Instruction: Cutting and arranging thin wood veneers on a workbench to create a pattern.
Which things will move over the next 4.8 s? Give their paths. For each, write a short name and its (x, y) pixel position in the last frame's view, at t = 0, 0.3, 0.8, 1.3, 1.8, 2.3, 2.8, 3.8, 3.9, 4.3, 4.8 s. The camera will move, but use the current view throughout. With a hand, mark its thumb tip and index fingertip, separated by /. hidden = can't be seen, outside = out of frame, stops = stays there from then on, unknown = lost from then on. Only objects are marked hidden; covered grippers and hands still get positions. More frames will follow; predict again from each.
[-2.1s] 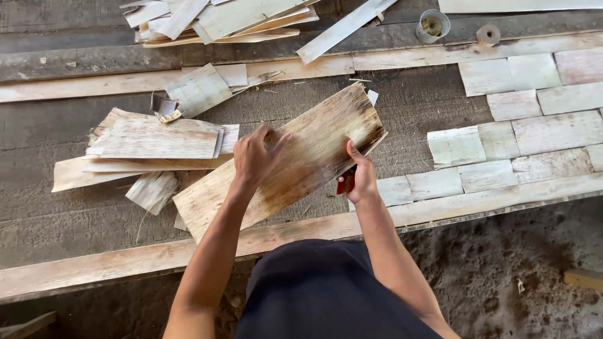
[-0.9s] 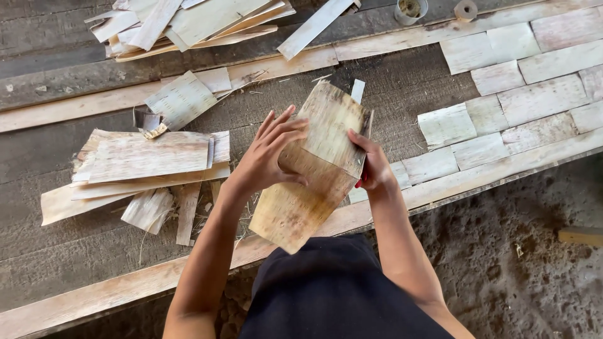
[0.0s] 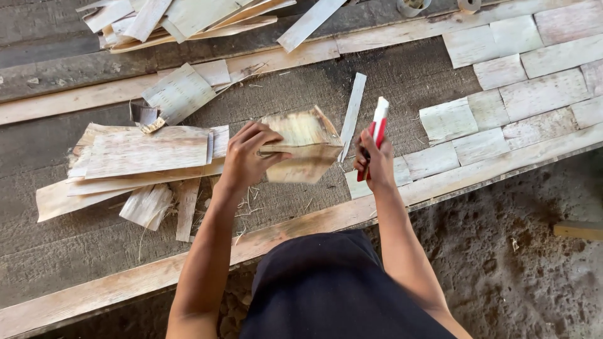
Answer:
long wood veneer sheet: (301, 148) (309, 179) (312, 194) (318, 198) (321, 183) (324, 161) (260, 180) (278, 174) stops
red utility knife: (374, 137) (359, 136) (360, 138) (361, 141) (385, 137) (394, 139) (343, 145) (354, 131) (357, 123) (301, 141) (290, 143)
left hand: (288, 152)/(278, 142) (299, 156)/(287, 143) (308, 159)/(302, 149) (316, 174)/(309, 172) (307, 155)/(281, 134) (306, 168)/(308, 164) (301, 187)/(318, 169) (294, 198)/(277, 158) (294, 195)/(277, 157) (290, 193)/(272, 157) (290, 195)/(272, 159)
right hand: (366, 131)/(361, 139) (331, 155)/(340, 136) (335, 154)/(346, 155) (329, 156)/(337, 152) (353, 141)/(358, 141) (363, 143)/(367, 139) (327, 149)/(334, 147) (338, 135)/(345, 136) (343, 129)/(350, 124) (305, 150)/(303, 140) (297, 154)/(285, 137)

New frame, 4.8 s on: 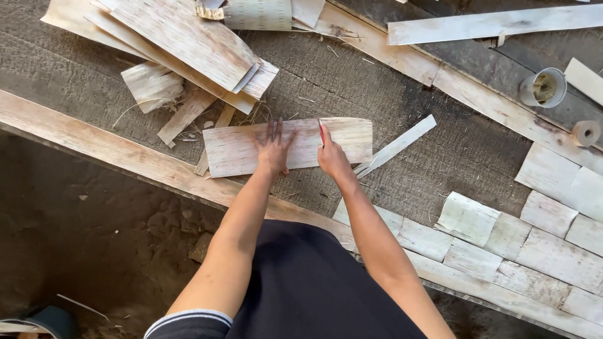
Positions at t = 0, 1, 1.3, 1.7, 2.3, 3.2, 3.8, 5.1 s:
red utility knife: (322, 134) (322, 133) (323, 134) (322, 135) (323, 134) (322, 137) (325, 153) (330, 178)
right hand: (321, 148)/(322, 124) (318, 146)/(321, 123) (319, 148)/(321, 125) (319, 147)/(321, 125) (319, 147)/(322, 125) (321, 152)/(321, 130) (322, 169)/(324, 145) (329, 193)/(330, 170)

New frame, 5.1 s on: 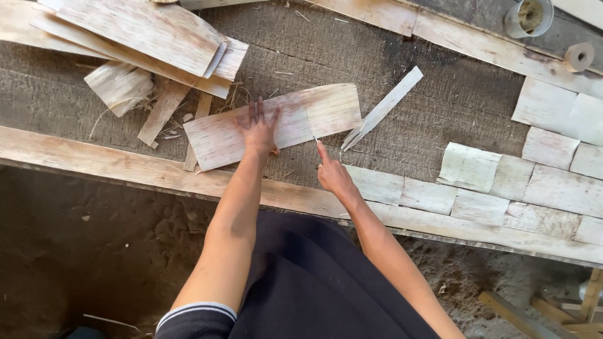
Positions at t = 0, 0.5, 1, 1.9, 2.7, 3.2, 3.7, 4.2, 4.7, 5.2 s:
long wood veneer sheet: (274, 125) (275, 126) (303, 129) (317, 134) (308, 136) (297, 130) (248, 138) stops
red utility knife: (320, 150) (335, 165) (357, 156) (377, 169) (367, 162) (366, 159) (355, 137) (310, 135) (308, 135) (311, 147)
small square veneer piece: hidden hidden hidden (416, 129) (412, 131) (391, 122) (328, 117) stops
left hand: (278, 155)/(280, 108) (281, 155)/(278, 107) (294, 171)/(295, 116) (314, 168)/(331, 112) (317, 178)/(329, 114) (307, 171)/(320, 111) (275, 160)/(271, 114) stops
right hand: (322, 165)/(319, 143) (328, 174)/(326, 173) (353, 141)/(348, 146) (412, 133)/(403, 133) (405, 156)/(401, 156) (394, 129)/(386, 137) (347, 139)/(344, 143) (309, 145)/(312, 146) (306, 148)/(310, 149) (310, 160)/(314, 162)

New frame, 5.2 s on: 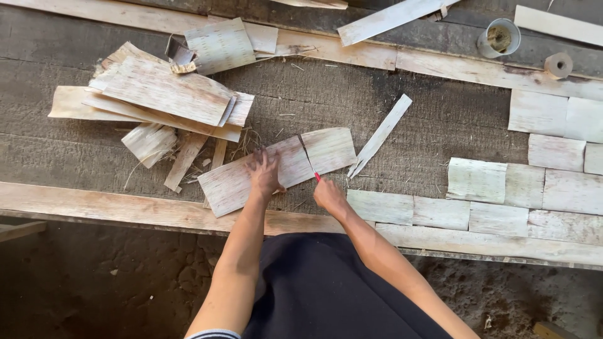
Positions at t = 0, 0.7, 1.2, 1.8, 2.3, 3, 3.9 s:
long wood veneer sheet: (257, 174) (257, 174) (258, 173) (271, 170) (256, 195) (271, 192) (272, 141)
red utility knife: (318, 177) (345, 172) (346, 152) (362, 150) (312, 127) (324, 142) (320, 181)
small square veneer piece: (329, 151) (329, 151) (330, 148) (329, 150) (214, 114) stops
left hand: (286, 193)/(279, 153) (284, 193)/(277, 150) (281, 199)/(277, 149) (288, 200)/(273, 145) (258, 196)/(247, 147) (261, 176)/(255, 171) (275, 163)/(304, 136)
right hand: (318, 189)/(322, 191) (342, 182)/(342, 184) (334, 168)/(358, 147) (348, 154)/(351, 150) (296, 122)/(290, 125) (298, 155)/(308, 159) (309, 177)/(316, 198)

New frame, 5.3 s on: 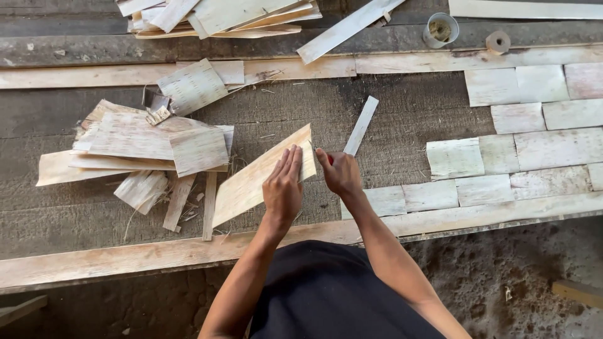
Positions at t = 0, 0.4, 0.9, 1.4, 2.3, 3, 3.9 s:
long wood veneer sheet: (264, 175) (264, 177) (264, 175) (262, 175) (258, 181) (255, 183) (254, 186)

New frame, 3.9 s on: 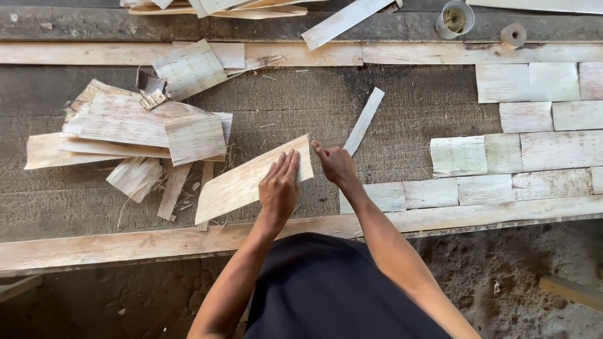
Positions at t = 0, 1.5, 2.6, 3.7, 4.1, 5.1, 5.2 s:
long wood veneer sheet: (253, 180) (302, 188) (287, 193) (281, 143) (283, 137) (303, 147) (305, 145)
red utility knife: (325, 153) (360, 141) (363, 139) (337, 144) (322, 161) (338, 175) (342, 173)
left hand: (297, 166)/(300, 153) (296, 167)/(287, 174) (292, 169)/(284, 157) (308, 175)/(309, 170) (289, 156)/(290, 156) (317, 157)/(322, 162) (321, 156)/(326, 160)
right hand: (313, 144)/(326, 170) (336, 136)/(331, 134) (338, 141)/(329, 141) (316, 147)/(319, 147) (317, 151)/(319, 181) (325, 166)/(339, 193) (328, 165)/(343, 190)

